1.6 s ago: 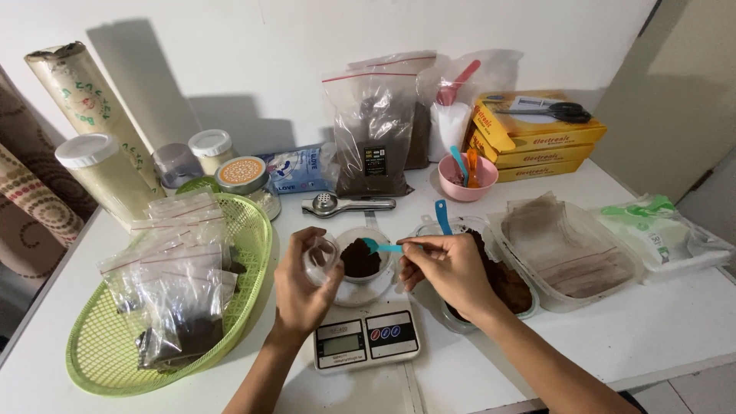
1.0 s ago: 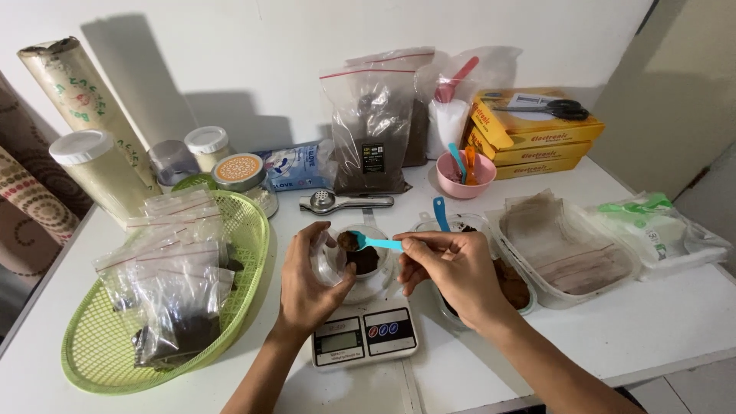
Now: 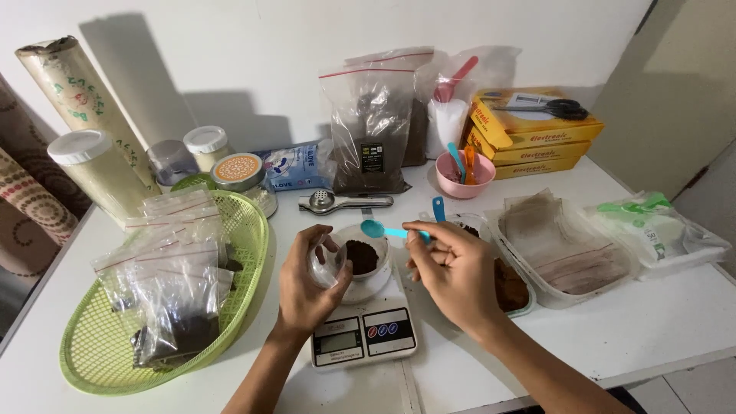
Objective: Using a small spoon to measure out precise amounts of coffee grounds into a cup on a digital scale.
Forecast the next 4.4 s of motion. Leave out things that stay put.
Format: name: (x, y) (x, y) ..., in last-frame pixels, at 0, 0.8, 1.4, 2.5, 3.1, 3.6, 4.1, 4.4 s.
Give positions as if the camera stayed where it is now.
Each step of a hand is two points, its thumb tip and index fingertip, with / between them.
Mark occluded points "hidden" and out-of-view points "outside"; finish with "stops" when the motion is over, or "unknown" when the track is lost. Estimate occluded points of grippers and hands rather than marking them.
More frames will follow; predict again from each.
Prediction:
small turquoise plastic spoon: (393, 232) (390, 240) (356, 267) (390, 239) (359, 264) (391, 246) (394, 239) (390, 239)
right hand: (412, 240)/(403, 227) (409, 243)/(400, 236) (372, 279)/(360, 263) (408, 240)/(399, 233) (375, 279)/(364, 263) (401, 244)/(398, 241) (412, 239)/(403, 237) (408, 239)/(400, 236)

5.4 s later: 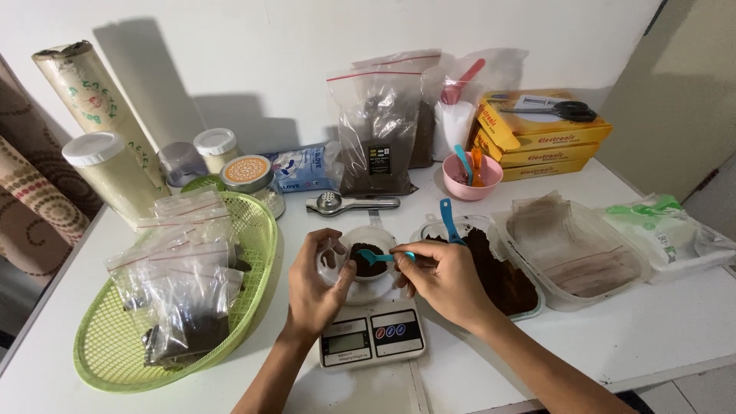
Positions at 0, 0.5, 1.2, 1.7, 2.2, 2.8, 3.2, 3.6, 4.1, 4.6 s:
small turquoise plastic spoon: (385, 258) (404, 232) (397, 237) (395, 260) (409, 234) (386, 245) (395, 241) (385, 261) (402, 235) (359, 271)
left hand: (351, 262)/(340, 234) (359, 268)/(341, 231) (360, 269)/(340, 230) (354, 265)/(339, 232) (360, 270)/(342, 230) (365, 270)/(343, 232) (343, 259)/(327, 231) (334, 258)/(326, 238) (356, 267)/(338, 231) (367, 275)/(346, 234)
right hand: (397, 258)/(390, 254) (423, 229)/(416, 227) (416, 245)/(407, 233) (407, 251)/(401, 263) (427, 226)/(419, 229) (408, 256)/(398, 248) (409, 246)/(403, 238) (396, 259)/(390, 257) (420, 231)/(414, 231) (380, 285)/(368, 269)

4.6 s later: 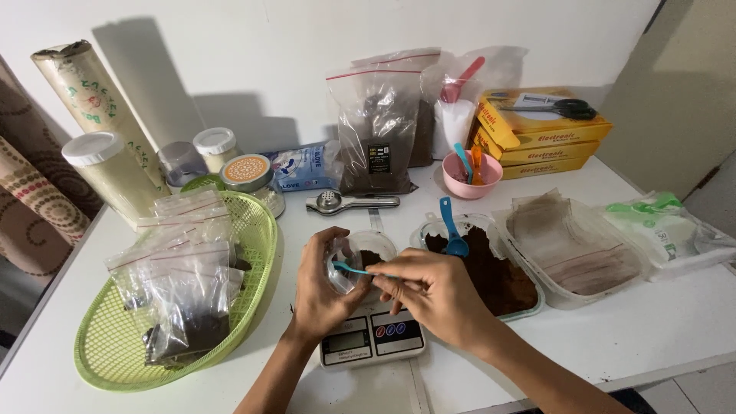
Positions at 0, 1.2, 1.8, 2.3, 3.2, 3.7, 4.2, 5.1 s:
small turquoise plastic spoon: (358, 271) (406, 238) (362, 269) (389, 252) (391, 263) (410, 233) (376, 259) (377, 268)
small clear plastic zip bag: (343, 266) (337, 261) (344, 266) (333, 261) (329, 258) (336, 261) (344, 266) (333, 260)
left hand: (366, 275)/(345, 234) (359, 268)/(339, 231) (365, 274)/(346, 236) (353, 269)/(335, 230) (346, 267)/(332, 232) (353, 272)/(335, 229) (367, 277)/(346, 229) (348, 273)/(336, 229)
right hand: (379, 285)/(367, 269) (421, 231)/(415, 235) (382, 279)/(370, 267) (401, 256)/(394, 249) (402, 258)/(394, 264) (426, 225)/(420, 230) (389, 266)/(379, 259) (387, 268)/(384, 266)

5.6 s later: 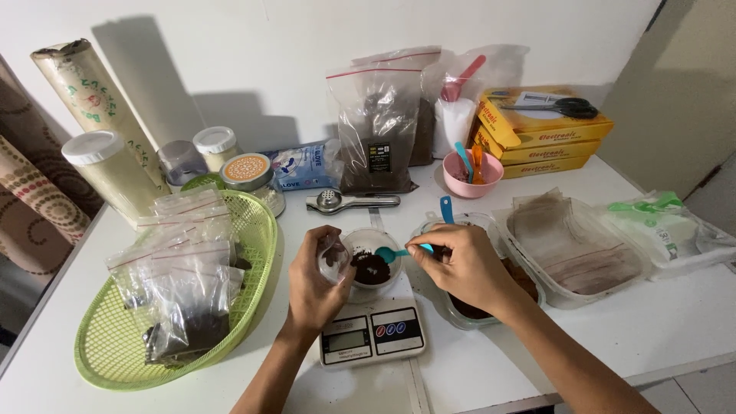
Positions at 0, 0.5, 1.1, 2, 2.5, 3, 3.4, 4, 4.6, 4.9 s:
small turquoise plastic spoon: (401, 252) (393, 266) (408, 235) (401, 233) (382, 271) (387, 269) (384, 266) (389, 249) (382, 272) (380, 269)
left hand: (347, 269)/(338, 232) (349, 268)/(337, 233) (361, 275)/(341, 229) (357, 264)/(337, 229) (345, 266)/(338, 230) (350, 265)/(347, 229) (348, 259)/(347, 231) stops
right hand: (410, 251)/(406, 254) (401, 260)/(397, 262) (425, 228)/(421, 232) (419, 235)/(414, 231) (401, 269)/(394, 269) (400, 267)/(397, 269) (401, 262)/(394, 265) (404, 253)/(394, 252) (394, 269)/(387, 269) (394, 272)/(391, 272)

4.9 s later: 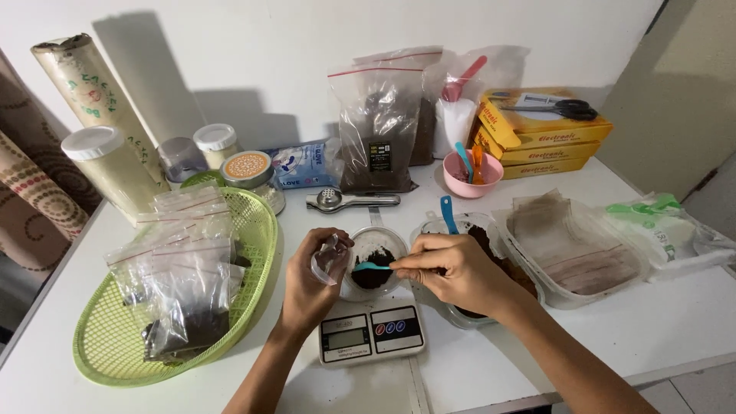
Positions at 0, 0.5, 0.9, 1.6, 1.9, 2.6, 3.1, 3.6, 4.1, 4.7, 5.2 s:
small turquoise plastic spoon: (381, 268) (379, 249) (397, 239) (402, 244) (399, 242) (358, 270) (402, 243) (390, 270) (382, 265) (383, 258) (401, 252)
small clear plastic zip bag: (330, 260) (331, 261) (326, 257) (333, 258) (338, 261) (344, 269) (335, 256) (341, 262) (341, 264) (341, 262) (338, 257)
left hand: (344, 255)/(346, 236) (346, 254)/(346, 232) (340, 251)/(338, 230) (353, 265)/(339, 230) (363, 274)/(341, 223) (368, 280)/(356, 236) (357, 266)/(331, 219) (361, 267)/(346, 219) (351, 266)/(347, 217) (352, 269)/(347, 213) (352, 264)/(340, 216)
right hand: (395, 270)/(392, 271) (404, 262)/(394, 260) (412, 247)/(405, 244) (418, 240)/(411, 241) (417, 241)/(409, 240) (382, 288)/(370, 272) (412, 241)/(408, 238) (407, 279)/(400, 277) (397, 278)/(391, 277) (396, 269)/(389, 268) (409, 254)/(402, 253)

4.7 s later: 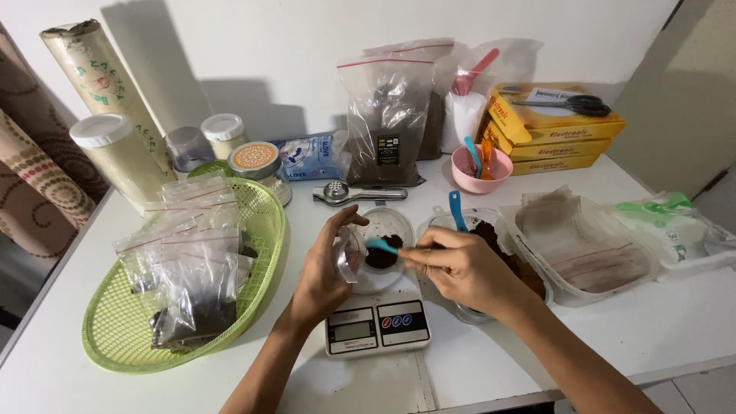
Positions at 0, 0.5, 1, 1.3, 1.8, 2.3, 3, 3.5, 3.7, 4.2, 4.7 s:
small turquoise plastic spoon: (391, 250) (409, 244) (404, 244) (411, 231) (385, 256) (408, 230) (393, 242) (413, 230) (416, 245) (415, 243) (418, 233)
small clear plastic zip bag: (348, 253) (345, 248) (341, 250) (349, 254) (360, 263) (344, 250) (345, 251) (341, 250) stops
left hand: (359, 261)/(356, 204) (359, 256)/(348, 207) (365, 257)/(349, 214) (373, 264)/(349, 210) (383, 275)/(364, 217) (365, 251)/(350, 217) (358, 248)/(358, 222) (357, 245)/(357, 222) (360, 246)/(357, 222) (360, 249)/(354, 224) (362, 249)/(344, 217)
right hand: (404, 261)/(397, 260) (417, 247)/(410, 245) (419, 246)/(412, 242) (429, 229)/(421, 227) (393, 261)/(385, 253) (425, 233)/(420, 230) (409, 252)/(400, 247) (423, 235)/(417, 235) (419, 240)/(415, 243) (419, 233)/(417, 248) (432, 221)/(430, 229)

